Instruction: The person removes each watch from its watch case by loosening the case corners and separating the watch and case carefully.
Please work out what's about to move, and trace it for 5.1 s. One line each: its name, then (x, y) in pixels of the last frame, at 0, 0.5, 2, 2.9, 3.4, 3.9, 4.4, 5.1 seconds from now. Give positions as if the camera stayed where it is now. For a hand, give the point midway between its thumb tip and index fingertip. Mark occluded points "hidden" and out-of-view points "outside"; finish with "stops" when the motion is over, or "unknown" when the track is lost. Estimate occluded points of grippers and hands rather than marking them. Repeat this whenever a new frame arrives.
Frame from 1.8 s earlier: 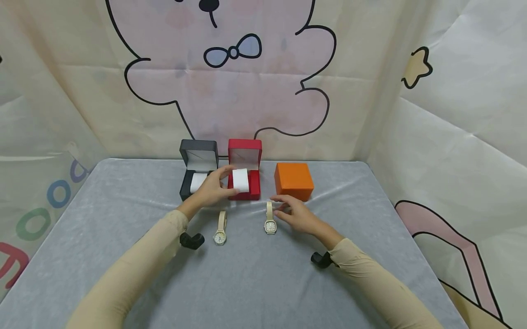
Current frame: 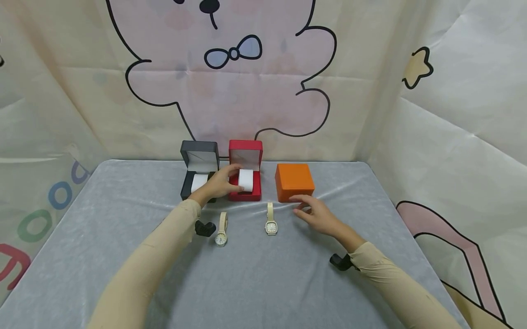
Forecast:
left hand: (245, 178) (246, 181) (247, 183) (255, 174) (270, 170) (293, 175) (297, 179) (296, 182)
right hand: (295, 207) (296, 207) (305, 202) (321, 187) (321, 186) (312, 189) (309, 192) (308, 191)

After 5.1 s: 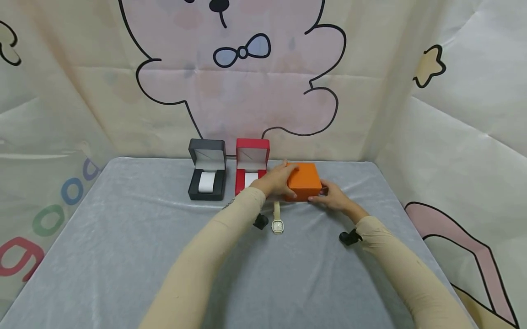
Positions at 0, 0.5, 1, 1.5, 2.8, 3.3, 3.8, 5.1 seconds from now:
left hand: (303, 181) (302, 179) (302, 178) (301, 176) (301, 169) (303, 165) (304, 161) (294, 147)

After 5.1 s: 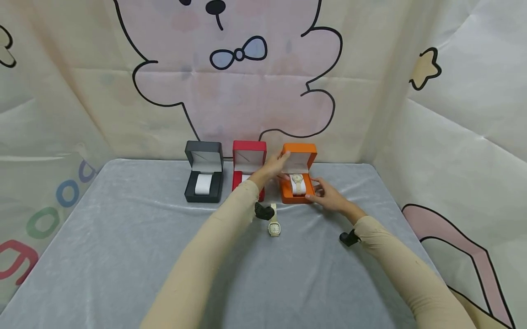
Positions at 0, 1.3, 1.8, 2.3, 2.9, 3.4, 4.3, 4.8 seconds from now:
left hand: (291, 149) (292, 170) (298, 180) (299, 183) stops

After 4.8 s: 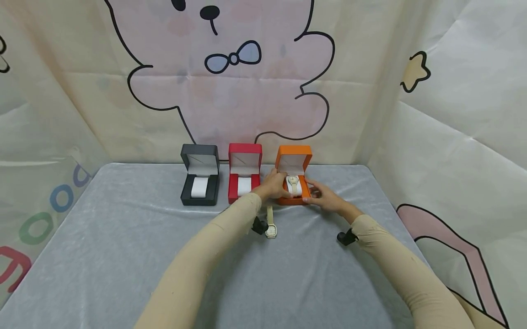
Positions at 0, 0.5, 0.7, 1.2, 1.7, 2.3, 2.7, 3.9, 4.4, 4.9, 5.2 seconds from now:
white watch cushion: (294, 186) (294, 185) (294, 185) (292, 181) (294, 180) (292, 180) (294, 182) (295, 188) (295, 191) (291, 194) (292, 197)
cream watch with round dial: (293, 182) (294, 182) (294, 181) (291, 178) (294, 176) (292, 176) (294, 178) (295, 184) (295, 187) (290, 191) (292, 193)
left hand: (294, 187) (294, 187) (295, 187) (295, 182) (295, 180) (293, 179) (296, 182) (298, 189) (298, 192) (292, 196) (292, 198)

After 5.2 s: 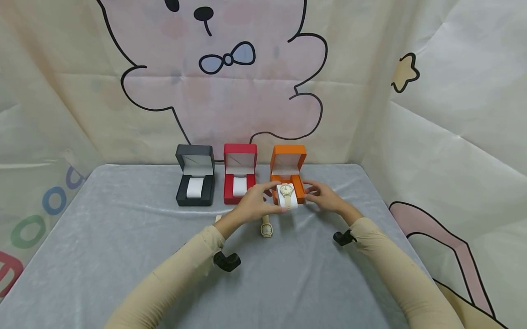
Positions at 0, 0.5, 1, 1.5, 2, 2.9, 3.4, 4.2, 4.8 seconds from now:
white watch cushion: (287, 196) (284, 202) (282, 206) (282, 212) (282, 216) (278, 221) (278, 222) (275, 222) (272, 219)
cream watch with round dial: (287, 192) (283, 197) (281, 202) (281, 209) (282, 212) (278, 217) (277, 217) (275, 217) (272, 215)
left hand: (287, 197) (284, 201) (282, 206) (282, 213) (283, 217) (279, 222) (277, 220) stops
right hand: (307, 189) (309, 190) (308, 194) (304, 203) (296, 214) (279, 222) (275, 223) (273, 224) (269, 220)

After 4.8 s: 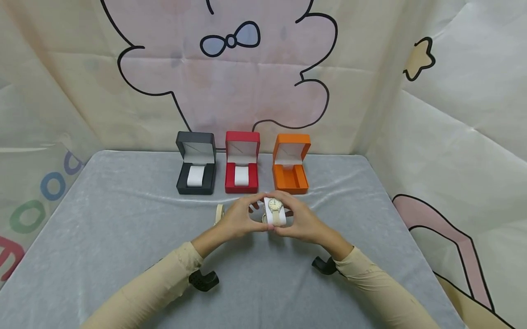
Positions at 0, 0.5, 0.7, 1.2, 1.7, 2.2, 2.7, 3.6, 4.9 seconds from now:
white watch cushion: (275, 212) (272, 213) (272, 212) (269, 213) (266, 210) (265, 210) (264, 211) (262, 208) (260, 207)
left hand: (276, 212) (272, 212) (272, 212) (269, 213) (268, 211) (267, 211) (265, 211) (264, 209) (259, 207)

